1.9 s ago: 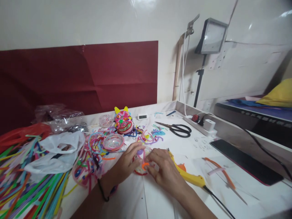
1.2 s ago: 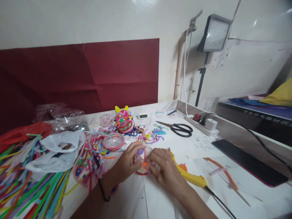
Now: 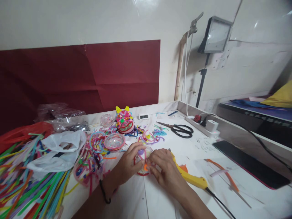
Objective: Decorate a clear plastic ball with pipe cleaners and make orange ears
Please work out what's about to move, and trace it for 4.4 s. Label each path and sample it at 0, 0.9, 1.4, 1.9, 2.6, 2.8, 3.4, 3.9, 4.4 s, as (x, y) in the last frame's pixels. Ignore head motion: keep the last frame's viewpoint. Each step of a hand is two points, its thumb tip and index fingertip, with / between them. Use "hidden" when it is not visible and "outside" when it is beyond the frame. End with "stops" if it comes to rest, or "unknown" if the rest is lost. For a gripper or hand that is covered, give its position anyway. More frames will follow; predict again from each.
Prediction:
yellow hot glue gun: (185, 175) (174, 167) (173, 168) (190, 165) (173, 165) (173, 164) (170, 160) stops
right hand: (149, 165)/(148, 167) (183, 165)/(174, 161) (188, 176)/(175, 166) (189, 173)/(188, 174) (173, 175)/(174, 179) (171, 174)/(175, 180) (170, 172)/(176, 176) (171, 171)/(174, 173) (172, 171)/(175, 173)

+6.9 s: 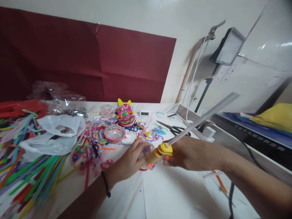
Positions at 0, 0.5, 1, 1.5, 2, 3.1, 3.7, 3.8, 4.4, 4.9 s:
yellow hot glue gun: (161, 153) (167, 154) (179, 157) (185, 167) (194, 178) stops
right hand: (167, 159)/(162, 158) (171, 161)/(166, 161) (181, 166)/(184, 166) (195, 171)/(184, 159) (175, 172)/(166, 168) (156, 164)/(155, 168) (155, 163)/(154, 165) (155, 163)/(153, 164) (155, 163)/(153, 163) (155, 162)/(152, 162)

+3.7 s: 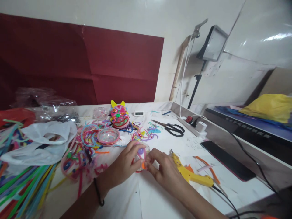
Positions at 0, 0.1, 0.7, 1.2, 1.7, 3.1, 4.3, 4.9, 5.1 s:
clear plastic ball with pipe-cleaner eyes and orange nose: (141, 158) (142, 158) (141, 157) (141, 156) (140, 155) (138, 154) (134, 143) (138, 145) (138, 145)
left hand: (140, 159)/(148, 149) (139, 159)/(148, 149) (140, 159)/(148, 149) (138, 159)/(147, 148) (138, 159)/(146, 148) (136, 153)/(140, 141) (129, 145)/(126, 134) (132, 147)/(128, 137) (132, 147)/(129, 136)
right hand: (149, 163)/(147, 165) (149, 163)/(147, 164) (149, 163)/(147, 164) (149, 162)/(146, 162) (150, 162)/(146, 163) (144, 158)/(145, 145) (138, 145)/(142, 129) (143, 148)/(146, 130) (143, 148)/(147, 129)

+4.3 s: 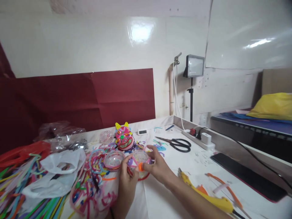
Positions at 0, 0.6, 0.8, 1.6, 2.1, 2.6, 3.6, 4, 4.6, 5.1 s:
clear plastic ball with pipe-cleaner eyes and orange nose: (139, 164) (143, 166) (143, 166) (143, 166) (143, 167) (144, 170) stops
left hand: (135, 167)/(131, 156) (138, 169)/(133, 158) (138, 169)/(134, 158) (137, 168)/(133, 158) (137, 169)/(133, 159) (139, 172)/(135, 161) stops
right hand: (143, 166)/(145, 148) (148, 169)/(149, 149) (148, 169)/(150, 148) (149, 169)/(149, 149) (148, 170)/(148, 150) (148, 170)/(148, 154) stops

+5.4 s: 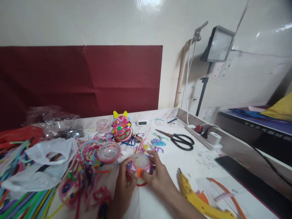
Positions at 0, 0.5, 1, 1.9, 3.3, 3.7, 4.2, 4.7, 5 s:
clear plastic ball with pipe-cleaner eyes and orange nose: (139, 168) (139, 168) (139, 168) (140, 168) (138, 170) (138, 172) (139, 171) (138, 169) (134, 164)
left hand: (135, 171)/(132, 158) (135, 171)/(132, 158) (134, 171)/(131, 159) (135, 171)/(132, 158) (127, 161)/(131, 161) (129, 162)/(131, 163) (130, 164)/(131, 164) (128, 161)/(128, 159) (125, 158)/(126, 154)
right hand: (144, 171)/(146, 152) (143, 171)/(146, 152) (143, 170)/(146, 153) (144, 170)/(146, 152) (143, 173)/(146, 153) (142, 173)/(145, 153) (144, 172)/(147, 150) (145, 170)/(146, 148) (151, 157)/(150, 149)

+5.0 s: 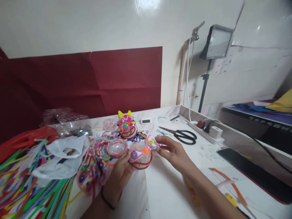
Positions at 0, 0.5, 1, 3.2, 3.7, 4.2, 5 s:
clear plastic ball with pipe-cleaner eyes and orange nose: (141, 155) (137, 150) (142, 152) (147, 161) stops
yellow hot glue gun: (201, 189) (196, 186) (191, 182) (162, 192) (162, 192) (162, 193) (167, 194)
left hand: (132, 150)/(133, 147) (127, 149)/(129, 141) (132, 149)/(133, 141) (137, 157)/(139, 149) stops
right hand: (156, 147)/(154, 141) (206, 186)/(193, 174) (208, 195)/(194, 182) outside/(159, 206) outside/(161, 208) outside/(162, 211) (170, 215)/(168, 215)

